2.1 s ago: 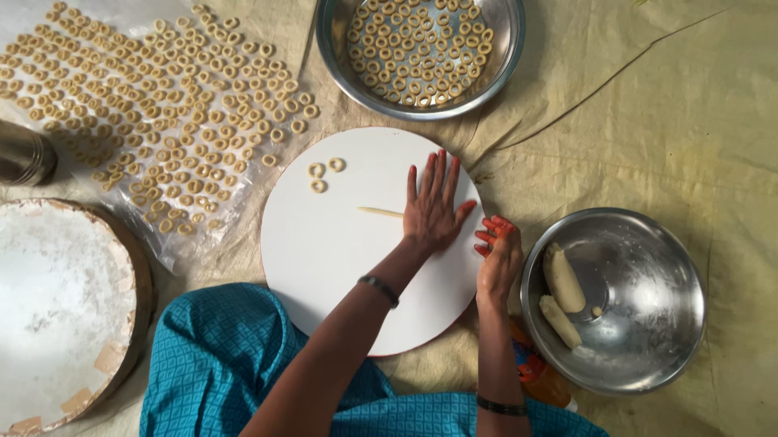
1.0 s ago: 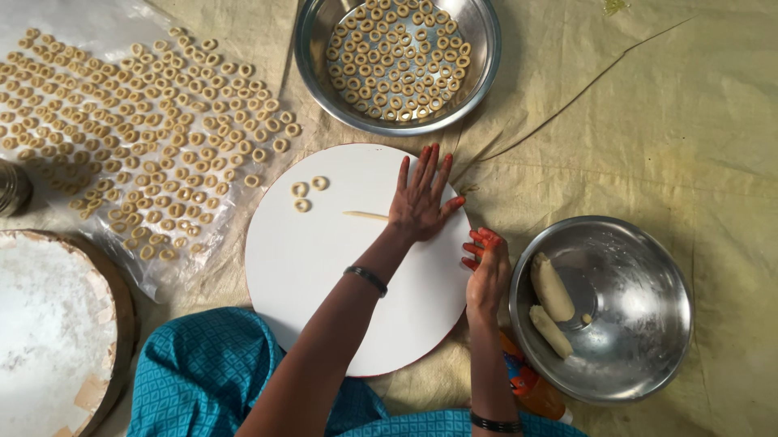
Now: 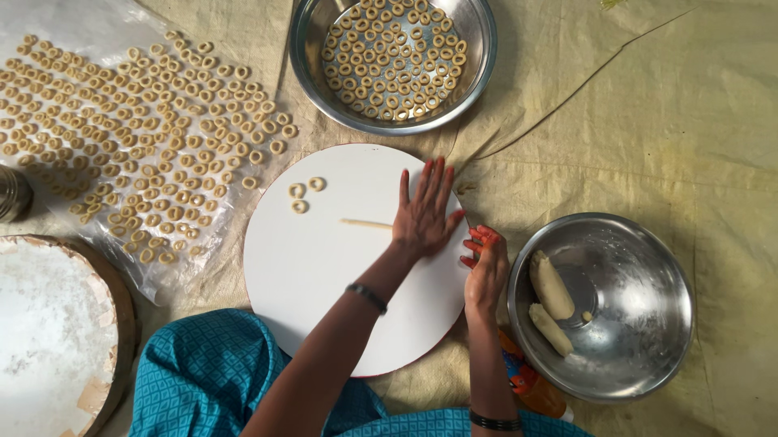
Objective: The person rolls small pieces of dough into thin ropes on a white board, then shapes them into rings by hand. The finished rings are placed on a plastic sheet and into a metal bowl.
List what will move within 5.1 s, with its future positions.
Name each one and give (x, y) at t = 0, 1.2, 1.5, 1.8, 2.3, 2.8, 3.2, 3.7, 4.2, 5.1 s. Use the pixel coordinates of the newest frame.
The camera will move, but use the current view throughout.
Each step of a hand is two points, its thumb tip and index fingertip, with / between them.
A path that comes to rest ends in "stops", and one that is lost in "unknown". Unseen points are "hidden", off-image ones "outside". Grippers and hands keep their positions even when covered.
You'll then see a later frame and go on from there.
thin strip of dough: (379, 226) (385, 270) (412, 262) (402, 231) (368, 263) (377, 249) (379, 266) (379, 264) (391, 296) (382, 299)
left hand: (464, 209)/(449, 165) (425, 283)/(407, 231) (412, 249)/(388, 202) (410, 188)/(385, 146) (444, 281)/(428, 230) (461, 249)/(451, 204) (456, 273)/(449, 230) (463, 270)/(451, 223) (322, 345)/(293, 299) outside
right hand: (494, 238)/(479, 227) (492, 241)/(477, 231) (490, 242)/(477, 232) (491, 242)/(478, 232) (494, 238)/(480, 228) (496, 242)/(482, 230) (497, 242)/(484, 230) (497, 241)/(482, 229) (471, 250)/(475, 237) (423, 296)/(427, 281)

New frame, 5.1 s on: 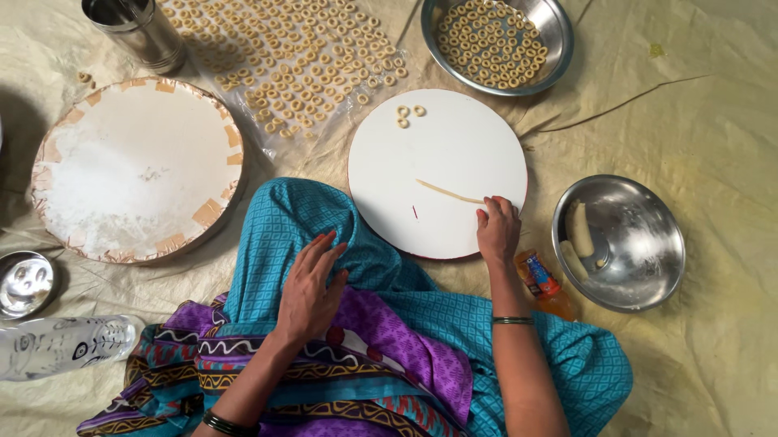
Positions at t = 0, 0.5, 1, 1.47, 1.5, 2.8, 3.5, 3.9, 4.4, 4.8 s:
thin strip of dough: (457, 195) (456, 198) (460, 202) (452, 247) (452, 248) (434, 245) (427, 241) (438, 229) stops
left hand: (344, 273)/(342, 243) (328, 272)/(327, 246) (347, 251)/(348, 227) (455, 262)/(456, 232) (455, 264)/(456, 240) (403, 243)/(431, 230) (420, 243)/(424, 232) (440, 226)/(441, 213) (448, 216)/(460, 215) (450, 210)/(462, 213)
right hand: (479, 212)/(485, 201) (487, 205)/(489, 203) (486, 192)/(492, 185) (465, 245)/(471, 222) (465, 249)/(471, 224) (449, 257)/(452, 256) (444, 257)/(447, 244) (447, 241)/(457, 225) (446, 237)/(458, 218) (448, 234)/(455, 224)

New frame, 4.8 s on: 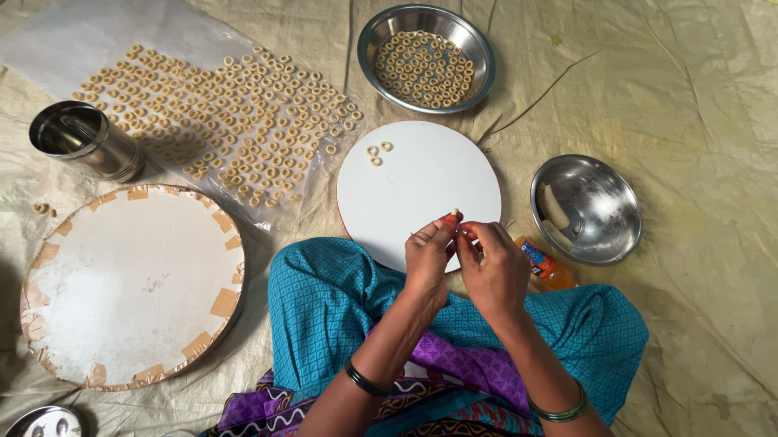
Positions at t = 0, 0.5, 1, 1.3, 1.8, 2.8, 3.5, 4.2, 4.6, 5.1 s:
thin strip of dough: (466, 232) (480, 244) (494, 271) (493, 267) (490, 266) (491, 259) (476, 252) (471, 263) (486, 273) (485, 265)
small dough ring: (456, 215) (444, 204) (463, 196) (473, 195) (446, 188) hidden (374, 197) stops
left hand: (452, 220)/(462, 220) (435, 201)/(450, 207) (438, 190)/(461, 202) (461, 198)/(473, 198) (443, 192)/(450, 196) (374, 195)/(375, 195) (444, 225)/(444, 217) (462, 268)/(464, 259) (471, 278)/(472, 277) (469, 270)/(474, 272)
right hand: (461, 237)/(465, 228) (483, 236)/(477, 235) (497, 251)/(496, 253) (497, 251)/(494, 251) (495, 247)/(493, 246) (496, 242)/(492, 242) (475, 246)/(469, 239) (468, 271)/(476, 253) (479, 284)/(484, 261) (477, 286)/(474, 266)

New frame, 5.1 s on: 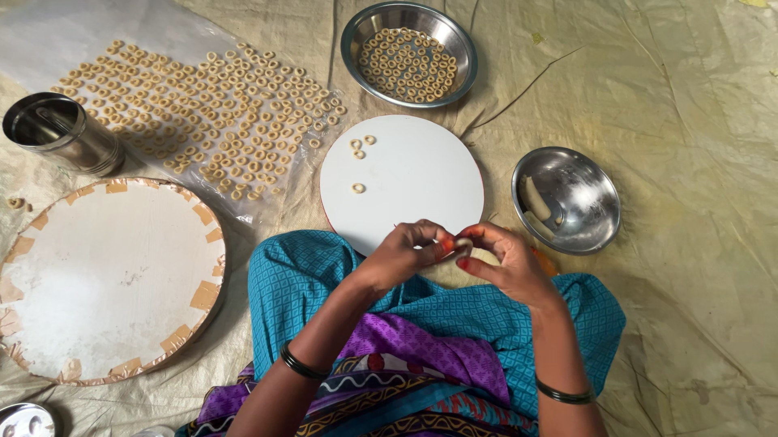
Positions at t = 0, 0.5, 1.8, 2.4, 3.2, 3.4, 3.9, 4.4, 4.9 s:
thin strip of dough: (463, 243) (446, 225) hidden (465, 232) (477, 255) (478, 255) (476, 253) (477, 253) (474, 243)
small dough ring: hidden hidden hidden (431, 182) (458, 162) (464, 160) (462, 156) (453, 154) (411, 174)
left hand: (448, 247)/(453, 251) (439, 220)/(447, 219) (429, 244)/(438, 225) (421, 196)/(427, 196) (438, 188)/(442, 177) (444, 188)/(447, 176) (432, 171)/(440, 180) (422, 171)/(435, 179) (364, 178)/(362, 180)
right hand: (455, 262)/(453, 244) (444, 245)/(439, 238) (443, 244)/(438, 247) (474, 227)/(464, 225) (474, 237)/(469, 238) stops

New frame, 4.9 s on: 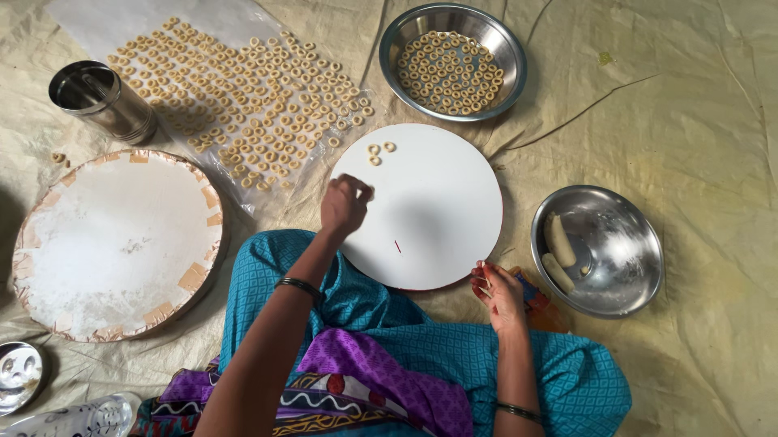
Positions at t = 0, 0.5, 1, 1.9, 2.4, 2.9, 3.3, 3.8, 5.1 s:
thin strip of dough: (483, 277) (481, 269) (482, 274) (458, 267) (475, 247) stops
small dough ring: (400, 204) (381, 206) (382, 208) stops
left hand: (369, 190)/(367, 191) (378, 217)/(381, 214) (392, 220)/(383, 214) (453, 270)/(448, 273) (467, 250)/(472, 256) (478, 252)/(481, 251) (476, 250)/(481, 253) (479, 253)/(483, 252) (477, 257)/(481, 253)
right hand: (487, 267)/(480, 266) (486, 264)/(478, 257) (484, 262)/(477, 258) (464, 270)/(460, 261) (482, 257)/(482, 251) (485, 257)/(486, 251) stops

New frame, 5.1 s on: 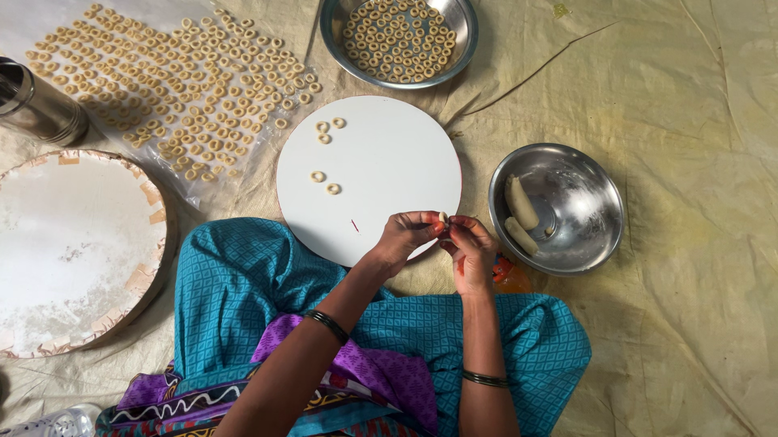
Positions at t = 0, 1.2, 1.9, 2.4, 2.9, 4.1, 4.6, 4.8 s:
thin strip of dough: (442, 217) (446, 220) (445, 219) (445, 222) (443, 224) (308, 158) stops
left hand: (441, 227)/(444, 224) (442, 227)/(442, 226) (441, 226)/(441, 225) (435, 223)/(438, 222) (438, 223)/(437, 225) (308, 152)/(309, 153) (293, 173)/(293, 170) (292, 179)/(296, 175)
right hand: (453, 228)/(454, 221) (455, 222)/(449, 220) (454, 223)/(450, 221) (455, 223)/(453, 217) (448, 224)/(446, 218) (454, 218)/(451, 215) (454, 222)/(454, 226) (461, 228)/(456, 241)

